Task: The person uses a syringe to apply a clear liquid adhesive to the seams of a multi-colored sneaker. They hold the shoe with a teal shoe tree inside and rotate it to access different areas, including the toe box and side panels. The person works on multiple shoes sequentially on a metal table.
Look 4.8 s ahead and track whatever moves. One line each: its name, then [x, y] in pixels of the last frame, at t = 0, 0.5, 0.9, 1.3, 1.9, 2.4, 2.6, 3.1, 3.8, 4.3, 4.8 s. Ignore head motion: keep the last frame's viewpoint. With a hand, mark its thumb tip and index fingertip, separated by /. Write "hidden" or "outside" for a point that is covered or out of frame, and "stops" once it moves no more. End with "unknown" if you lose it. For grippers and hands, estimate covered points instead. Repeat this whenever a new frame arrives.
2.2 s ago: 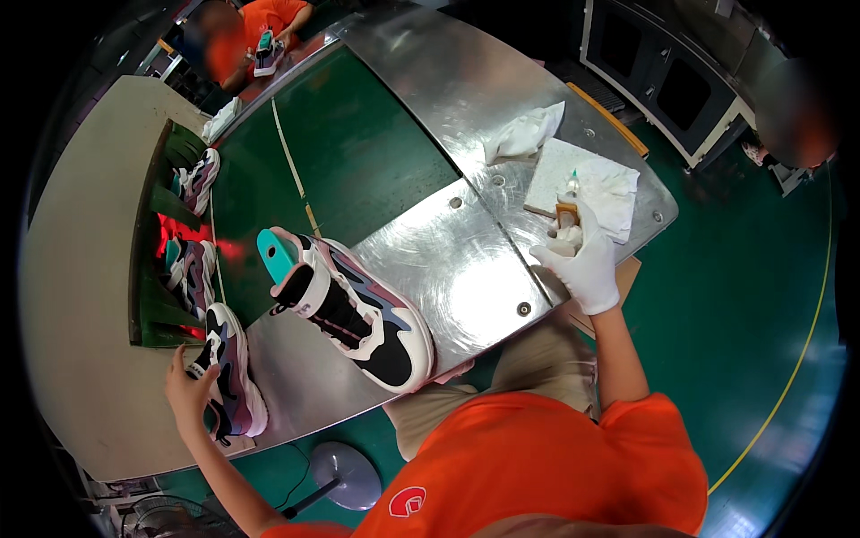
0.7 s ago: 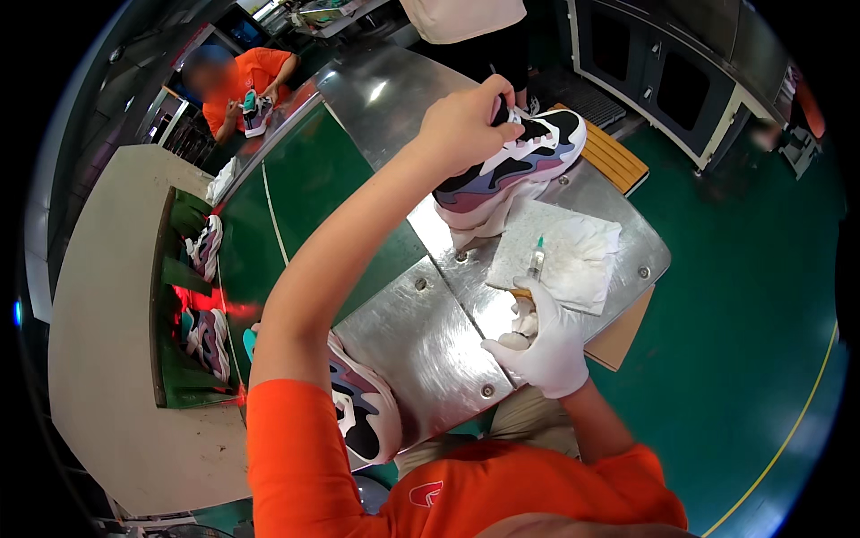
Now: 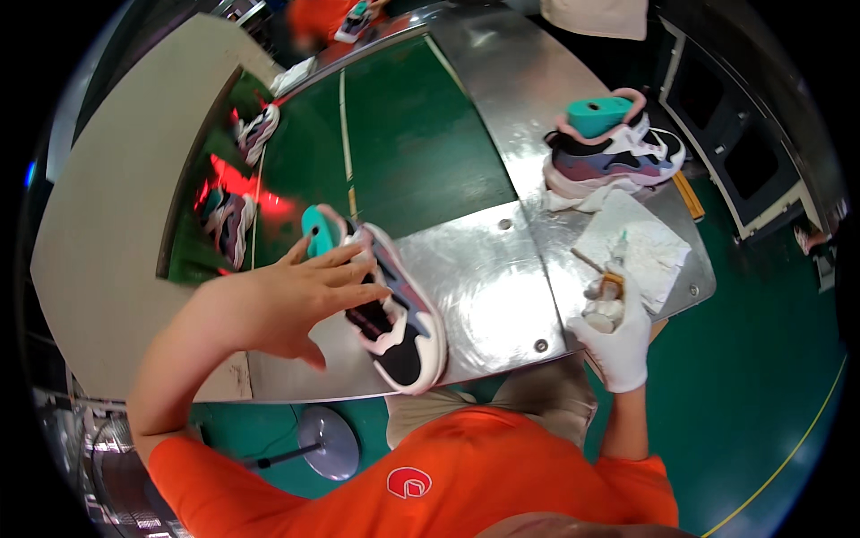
glue syringe with green tip: [613, 273] [621, 258] [502, 286] [387, 293] [416, 288] [492, 283] [505, 281] [511, 282] [575, 284] [560, 290] [569, 298]
multi-colored sneaker with teal shoe tree: [390, 309] [404, 307] [392, 329] [373, 339] [383, 337] [388, 338] [388, 337] [395, 338] [410, 336] [412, 333] [419, 327]
left hand: [318, 364]/[375, 294] [353, 335]/[385, 318] [380, 387]/[385, 366] [379, 393]/[384, 377] [385, 388]/[385, 384] [384, 390]/[383, 378] [378, 392]/[383, 377] [380, 382]/[383, 375] [371, 382]/[377, 376] [373, 380]/[367, 367] [387, 386]/[372, 370]
right hand: [571, 322]/[604, 271] [595, 303]/[614, 244] [564, 328]/[528, 288] [477, 288]/[400, 279] [499, 242]/[435, 259] [598, 208]/[525, 236] [616, 194]/[532, 221] [621, 215]/[549, 241] [683, 249]/[648, 264] [644, 259]/[628, 282] [661, 291]/[636, 310]

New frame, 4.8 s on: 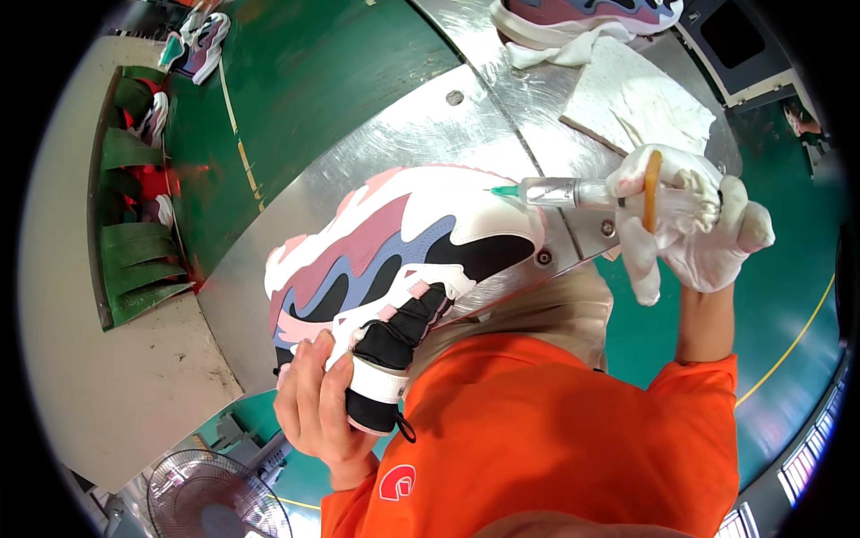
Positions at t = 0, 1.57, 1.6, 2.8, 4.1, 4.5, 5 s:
glue syringe with green tip: [594, 194] [589, 243] [589, 239] [537, 202] [613, 152] [616, 174] [587, 195]
multi-colored sneaker with teal shoe tree: [390, 269] [390, 254] [389, 252] [352, 179] [380, 239] [383, 240] [384, 246]
left hand: [371, 364]/[343, 354] [382, 337]/[326, 313] [380, 335]/[321, 309] [262, 193]/[241, 145] [330, 396]/[301, 296] [334, 394]/[308, 298] [331, 388]/[311, 305]
right hand: [726, 190]/[689, 210] [612, 357]/[593, 255] [607, 355]/[592, 254] [536, 372]/[562, 318] [542, 273]/[598, 165] [637, 256]/[616, 169] [718, 309]/[594, 193]

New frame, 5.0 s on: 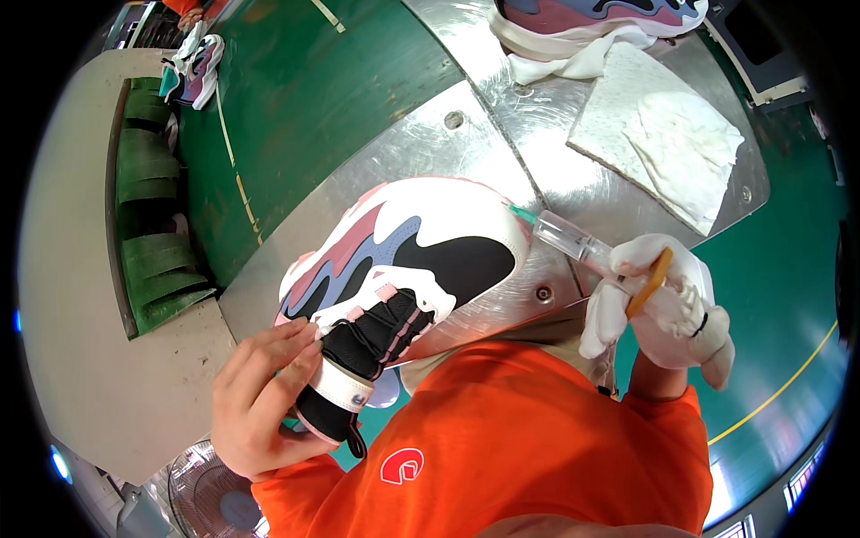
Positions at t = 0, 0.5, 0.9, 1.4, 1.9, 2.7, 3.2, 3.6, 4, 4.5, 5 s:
glue syringe with green tip: [594, 254] [594, 254] [593, 257] [621, 240] [642, 182] [621, 165] hidden hidden [638, 180] [366, 231] [398, 152]
multi-colored sneaker with teal shoe tree: [390, 282] [392, 280] [389, 280] [384, 276] [375, 244] [258, 375] [333, 366] [329, 389] [319, 352] [317, 341] [312, 334]
left hand: [338, 418]/[315, 353] [344, 422]/[315, 353] [337, 419]/[312, 352] [329, 412]/[302, 339] [385, 203]/[390, 150] [215, 440]/[153, 298] [295, 386]/[218, 273] [326, 422]/[234, 362] [229, 363]/[179, 211] [213, 333]/[182, 189] [200, 318]/[170, 205]
right hand: [713, 391]/[602, 252] [703, 407]/[613, 269] [687, 409]/[615, 269] [691, 364]/[640, 251] [567, 314]/[640, 195] [587, 233]/[604, 152] unknown

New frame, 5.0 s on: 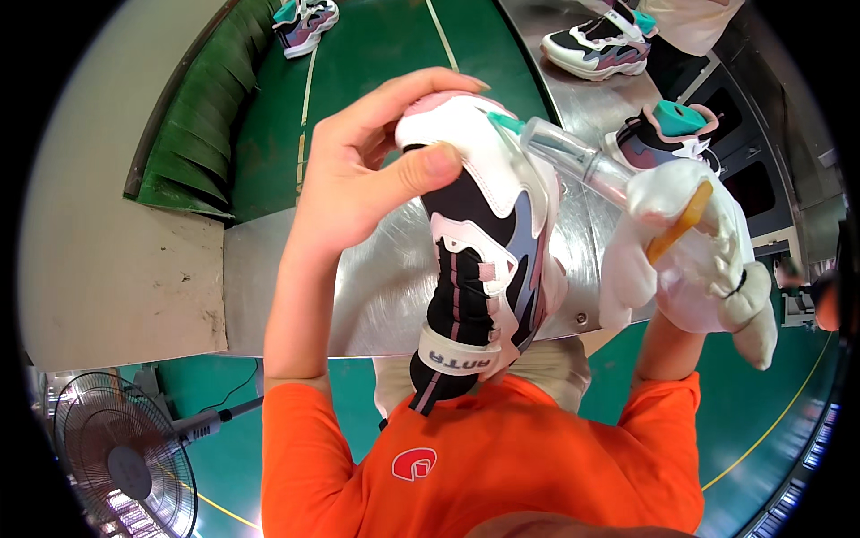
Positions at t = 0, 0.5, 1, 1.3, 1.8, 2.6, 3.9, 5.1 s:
glue syringe with green tip: [598, 171] [570, 210] [581, 274] [595, 302] [619, 321] [608, 320] [599, 294] [599, 333]
multi-colored sneaker with teal shoe tree: [484, 242] [474, 261] [460, 286] [459, 288] [453, 281] [404, 275] [394, 293] [467, 323]
left hand: [471, 161]/[467, 88] [392, 142]/[402, 105] [348, 155]/[376, 124] [346, 152]/[375, 122] [340, 151]/[365, 133] [319, 161]/[349, 167] [317, 345]/[326, 331] [456, 428]/[454, 401]
right hand: [730, 252]/[657, 180] [670, 276]/[618, 235] [687, 321]/[646, 279] [712, 345]/[679, 303] [714, 377]/[691, 341] [671, 396]/[653, 373] [638, 382]/[618, 343] [613, 421]/[590, 332]

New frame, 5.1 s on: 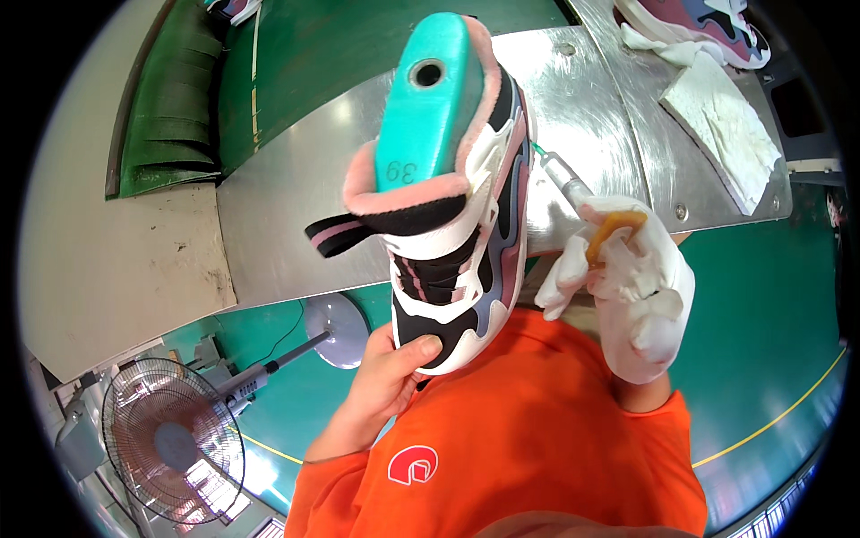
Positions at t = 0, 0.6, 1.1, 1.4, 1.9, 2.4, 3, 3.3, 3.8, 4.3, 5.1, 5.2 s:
glue syringe with green tip: [578, 192] outside [651, 74] [648, 199] [605, 188] [583, 130] [574, 127] [564, 126] [561, 122] [620, 131] [688, 168] [686, 174]
multi-colored sneaker with teal shoe tree: [450, 215] [379, 187] [423, 133] [432, 114] [400, 126] [372, 181] [376, 179] [374, 175] [368, 173] [370, 168] [243, 59] [243, 59]
left hand: [430, 340]/[444, 309] [308, 292]/[347, 273] [453, 232]/[494, 223] [493, 205]/[542, 233] [362, 155]/[334, 23] [346, 250]/[250, 229] [348, 245]/[252, 221] [351, 236]/[261, 211] [354, 235]/[264, 209] [347, 230]/[268, 207] outside outside
right hand: [611, 336]/[576, 198] [467, 47]/[465, 1] [597, 169]/[626, 77] [588, 274]/[597, 212] [557, 261]/[557, 199] [563, 226]/[536, 156] [560, 225]/[530, 149] [561, 219]/[530, 140] [554, 215]/[527, 142] [560, 210]/[598, 129] [589, 217]/[663, 168] [589, 217]/[645, 178]

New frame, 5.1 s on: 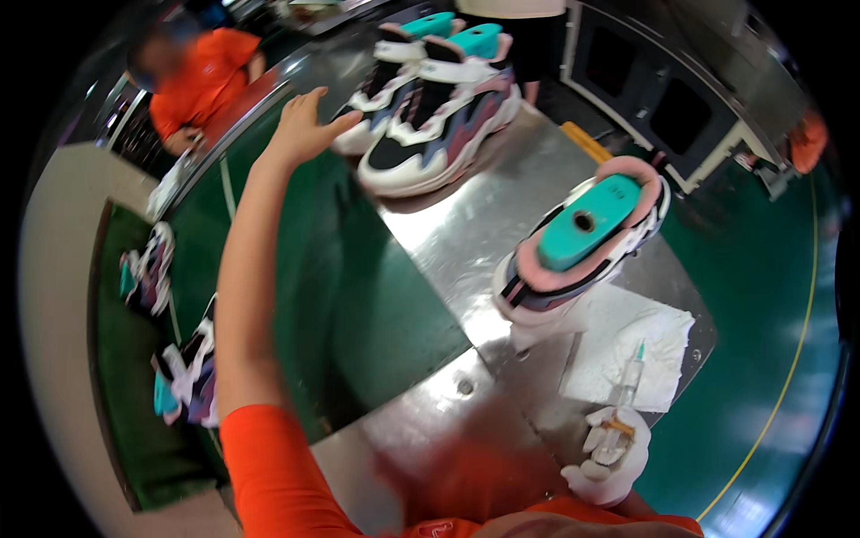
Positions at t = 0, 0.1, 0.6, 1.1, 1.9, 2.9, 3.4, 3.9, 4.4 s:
glue syringe with green tip: [626, 397] [625, 397] [609, 381] [607, 386] [598, 395] [360, 490] [388, 491] [421, 489] [467, 465]
multi-colored sneaker with teal shoe tree: [379, 87] [379, 74] [386, 134] [289, 425] [378, 454] [364, 515] [368, 516] [378, 517] [380, 520]
multi-colored sneaker with teal shoe tree: [441, 121] [441, 121] [468, 150] stops
left hand: [354, 118]/[322, 89] [389, 102]/[360, 85] [411, 156]/[366, 142] [325, 485]/[271, 478] [348, 523]/[308, 501] outside outside outside outside
right hand: [554, 471]/[605, 418] [554, 473]/[591, 424] [543, 445]/[595, 390] [541, 439]/[585, 395] [569, 441]/[586, 386] [372, 519]/[372, 465] [404, 526]/[394, 469] [477, 523]/[424, 481] [601, 489]/[514, 469]

